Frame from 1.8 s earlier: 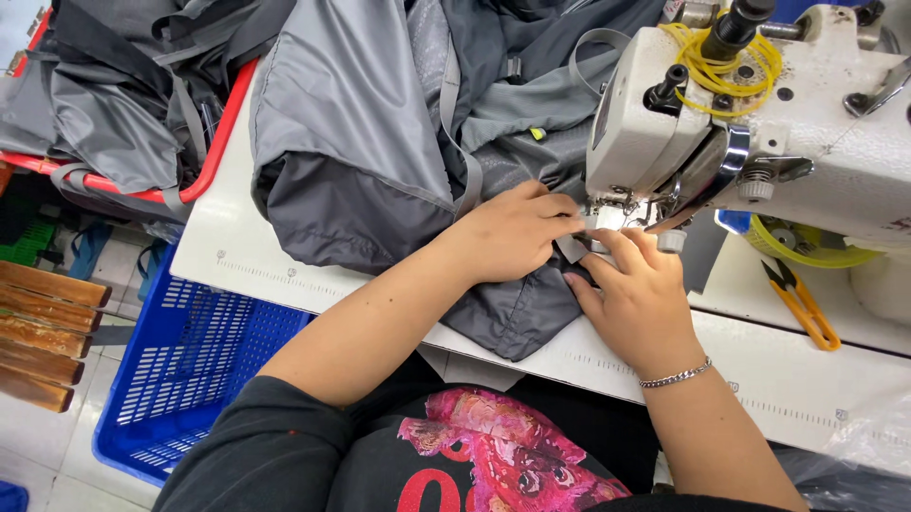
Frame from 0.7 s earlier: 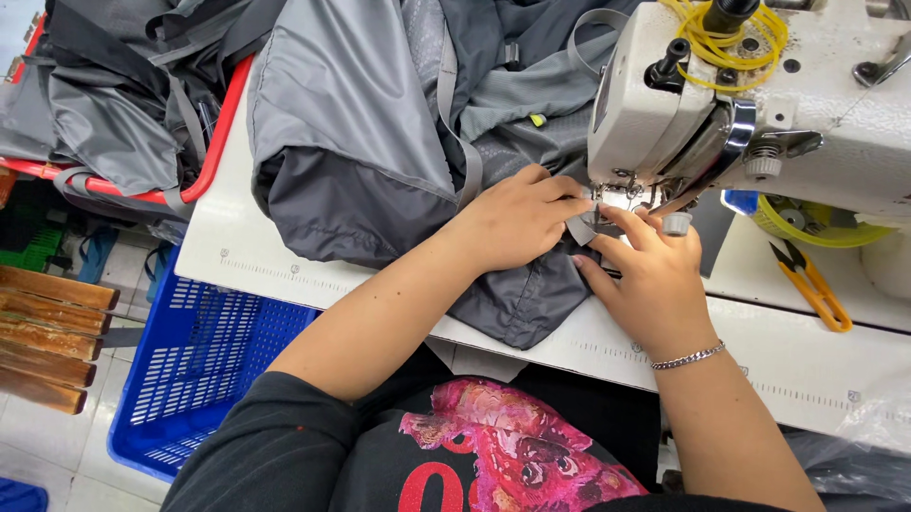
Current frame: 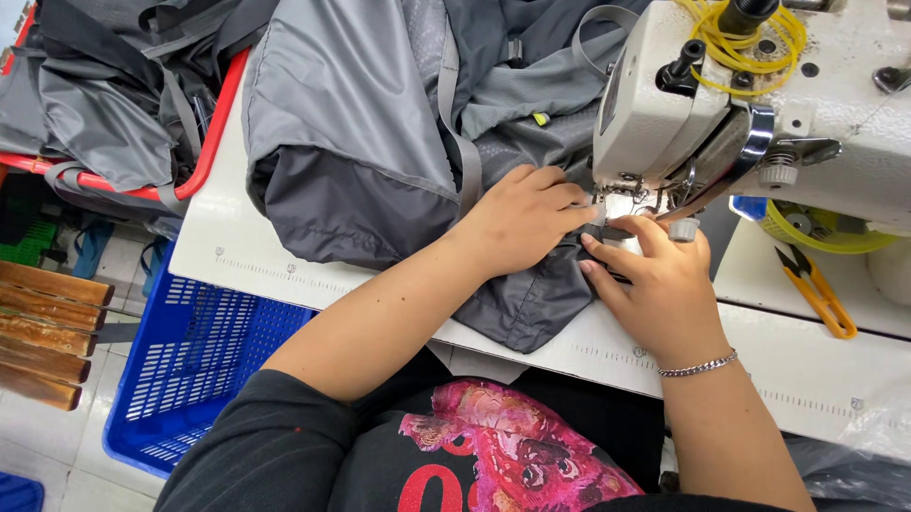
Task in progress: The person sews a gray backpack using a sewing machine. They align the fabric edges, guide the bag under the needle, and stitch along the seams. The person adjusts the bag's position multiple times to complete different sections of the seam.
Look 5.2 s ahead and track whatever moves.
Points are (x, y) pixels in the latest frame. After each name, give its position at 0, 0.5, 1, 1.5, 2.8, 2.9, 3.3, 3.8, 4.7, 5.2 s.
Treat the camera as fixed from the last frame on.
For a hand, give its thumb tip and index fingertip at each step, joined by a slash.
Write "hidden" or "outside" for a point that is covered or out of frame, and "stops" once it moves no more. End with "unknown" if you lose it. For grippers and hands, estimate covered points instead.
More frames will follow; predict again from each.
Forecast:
gray backpack with neon zipper pulls: (431, 142) (431, 145) (434, 137) (433, 138) (436, 136) (436, 136) (435, 139) (438, 137) (405, 117) (381, 96)
short gray webbing tab: (596, 223) (602, 220) (596, 205) (613, 209) (609, 230) (609, 229) (596, 222) (594, 212) hidden hidden
left hand: (576, 214)/(589, 214) (572, 224)/(586, 214) (583, 214)/(586, 200) (587, 203)/(586, 199) (580, 230)/(594, 214) (580, 230)/(594, 214) (580, 231)/(589, 219) (586, 212)/(596, 196) (485, 246)/(501, 194) (357, 232)/(324, 185)
right hand: (591, 261)/(589, 245) (598, 242)/(599, 226) (601, 240)/(604, 215) (691, 222)/(681, 210) (674, 230)/(659, 210) (672, 231)/(658, 214) (605, 229)/(612, 236) (598, 235)/(599, 228) (590, 250)/(590, 243) (471, 259)/(472, 189)

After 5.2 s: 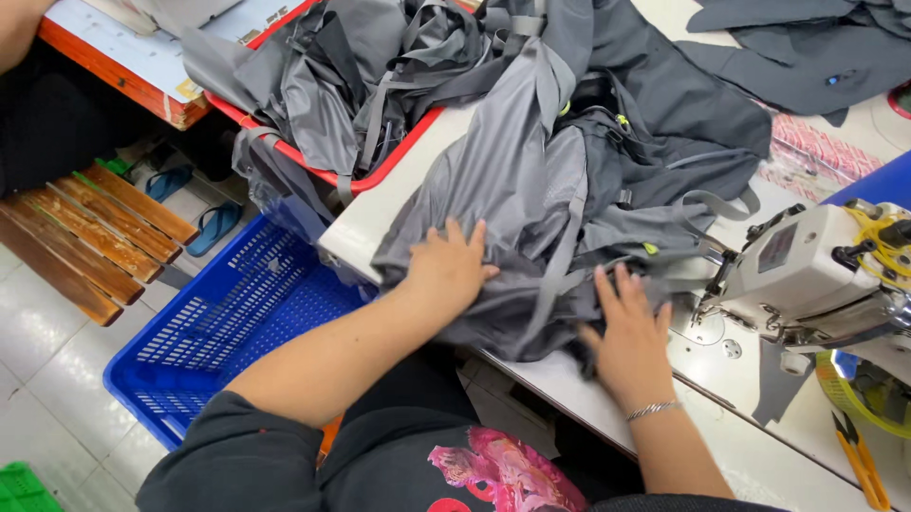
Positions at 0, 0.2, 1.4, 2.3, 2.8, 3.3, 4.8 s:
gray backpack with neon zipper pulls: (562, 178) (542, 197) (463, 187) (498, 244) (460, 234) (473, 245) (488, 248)
left hand: (495, 267)/(479, 222) (509, 331)/(513, 297) (451, 251)/(439, 214) (579, 245)/(565, 213) (624, 269)/(672, 210) (623, 363)/(630, 360) (662, 304)/(659, 303)
right hand: (577, 325)/(599, 270) (639, 304)/(653, 245) (509, 364)/(526, 328) (610, 314)/(658, 282) (527, 348)/(562, 286) (662, 332)/(658, 337) (639, 355)/(633, 339)

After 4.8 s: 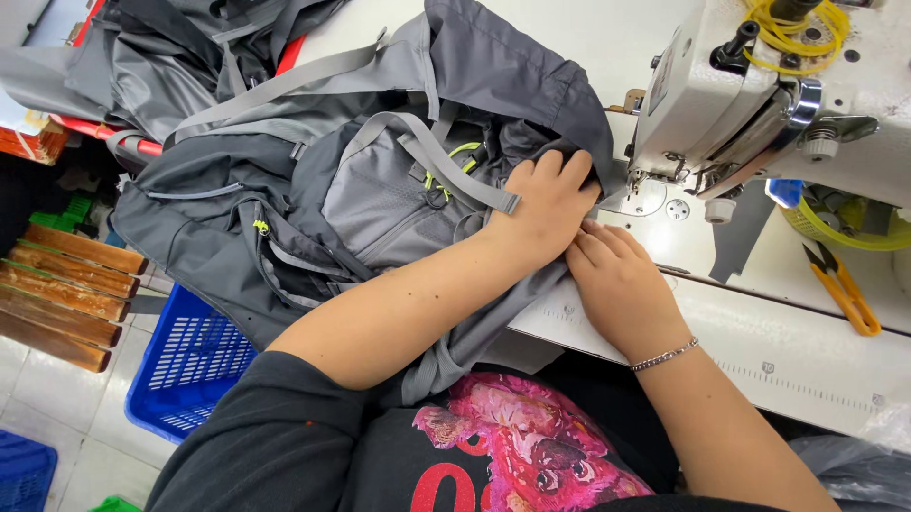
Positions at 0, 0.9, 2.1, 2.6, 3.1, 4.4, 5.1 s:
gray backpack with neon zipper pulls: (377, 192) (387, 180) (389, 176) (388, 175) (384, 177) (381, 190) (385, 193)
left hand: (584, 191)/(580, 191) (614, 183)/(631, 169) (614, 198)/(634, 179) (615, 199)/(634, 183) (616, 194)/(632, 178) (633, 228)/(633, 227) (640, 251)/(671, 220)
right hand: (572, 255)/(563, 240) (625, 226)/(612, 219) (601, 249)/(594, 232) (597, 252)/(592, 235) (593, 252)/(591, 233) (778, 198)/(805, 190) (640, 281)/(632, 285)

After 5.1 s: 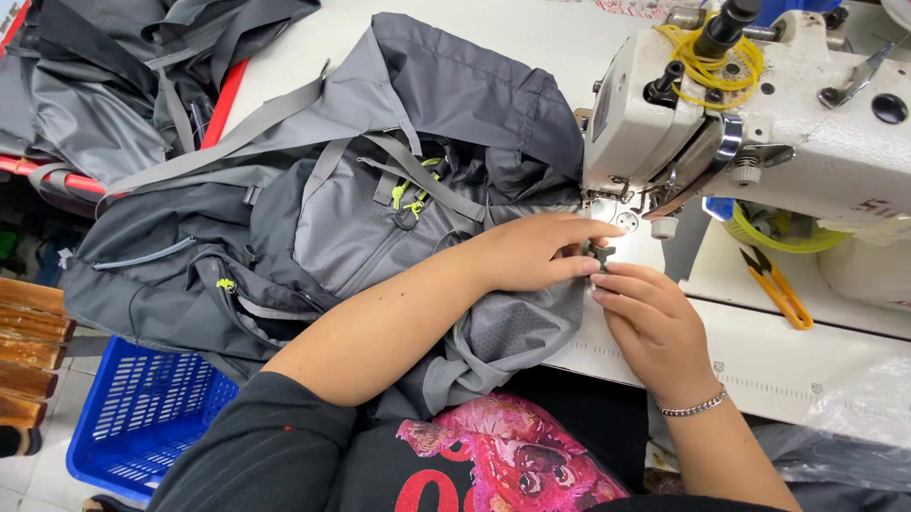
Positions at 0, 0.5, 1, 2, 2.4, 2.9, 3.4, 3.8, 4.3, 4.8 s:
short gray webbing tab with buckle: (599, 256) (593, 252) (573, 220) (576, 234) (581, 212) (584, 217) stops
left hand: (596, 265)/(622, 233) (570, 253)/(577, 244) (553, 205)/(567, 195) (568, 233)/(568, 217) (575, 219)/(572, 217) (562, 214)/(578, 218) (561, 214)/(580, 217) (564, 217)/(575, 217) (569, 214)/(573, 212) (578, 213)/(575, 215)
right hand: (598, 294)/(591, 298) (592, 257)/(610, 239) (568, 280)/(560, 272) (570, 256)/(582, 225) (569, 257)/(582, 231) (569, 256)/(580, 231) (567, 257)/(581, 231) (567, 258)/(581, 230) (573, 257)/(582, 226) (601, 255)/(585, 242)

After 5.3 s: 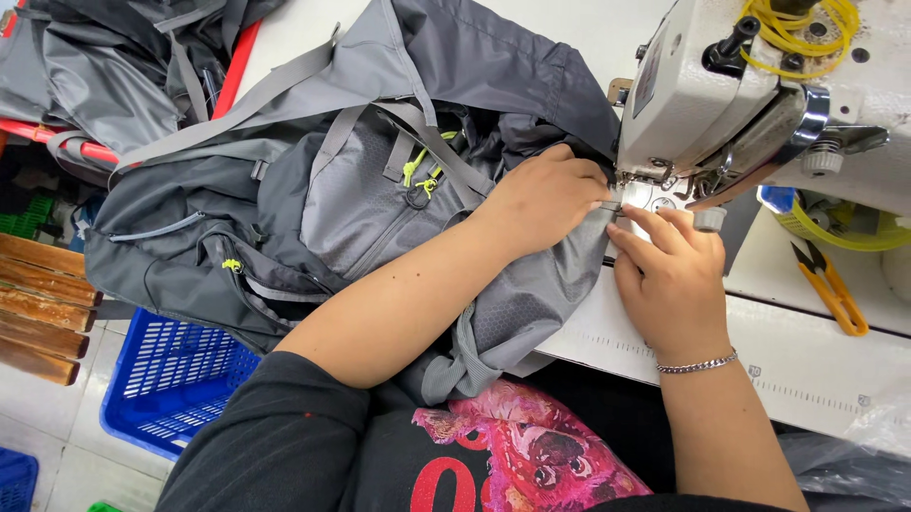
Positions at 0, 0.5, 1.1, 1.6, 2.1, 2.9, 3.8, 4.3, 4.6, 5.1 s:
gray backpack with neon zipper pulls: (356, 196) (360, 195) (356, 189) (357, 187) (354, 189) (357, 190) (357, 191) (358, 190) (356, 192) (401, 200)
left hand: (607, 198)/(602, 198) (609, 202)/(606, 199) (610, 194)/(605, 191) (611, 181)/(609, 182) (605, 179)/(606, 178) (605, 192)/(603, 191) (592, 198)/(612, 201) (599, 197)/(611, 199) (600, 183)/(611, 186) (588, 166)/(612, 172)
right hand: (628, 247)/(611, 230) (628, 245)/(614, 230) (626, 240)/(614, 222) (702, 198)/(682, 201) (696, 213)/(684, 184) (705, 188)/(697, 179) (690, 229)/(705, 180) (688, 234)/(687, 191) (700, 222)/(688, 209) (709, 214)/(684, 216)

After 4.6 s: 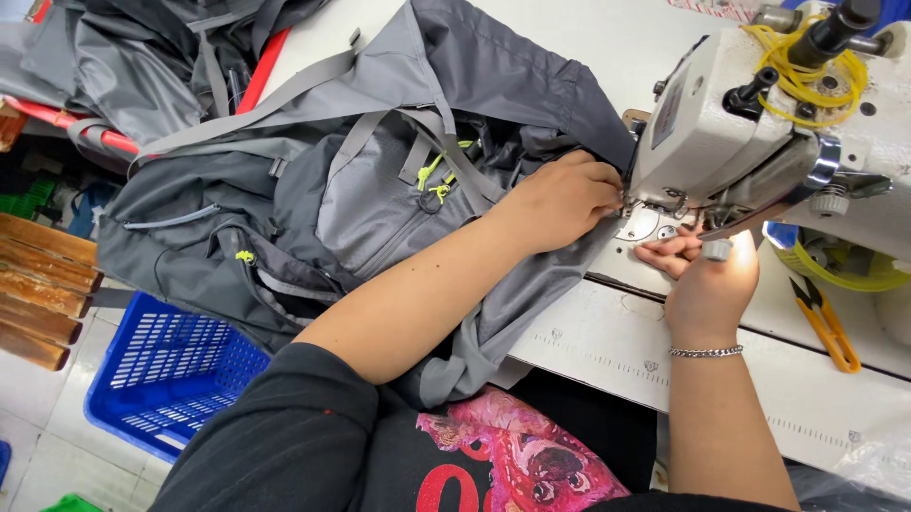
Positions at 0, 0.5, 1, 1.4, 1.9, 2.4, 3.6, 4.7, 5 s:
gray backpack with neon zipper pulls: (370, 196) (412, 208) (359, 253) (348, 240) (229, 248) (49, 401) stops
left hand: (609, 205)/(618, 208) (597, 187)/(619, 195) (434, 240)/(452, 183) (97, 297)/(121, 287) outside (89, 238)/(72, 202) (542, 310)/(570, 264) (628, 420)/(672, 389) outside/(712, 408)
right hand: (703, 248)/(692, 235) (713, 242)/(689, 241) (624, 252)/(626, 247) (461, 348)/(428, 332) (360, 338)/(331, 315) (404, 221)/(419, 190) (561, 306)/(566, 277) outside outside

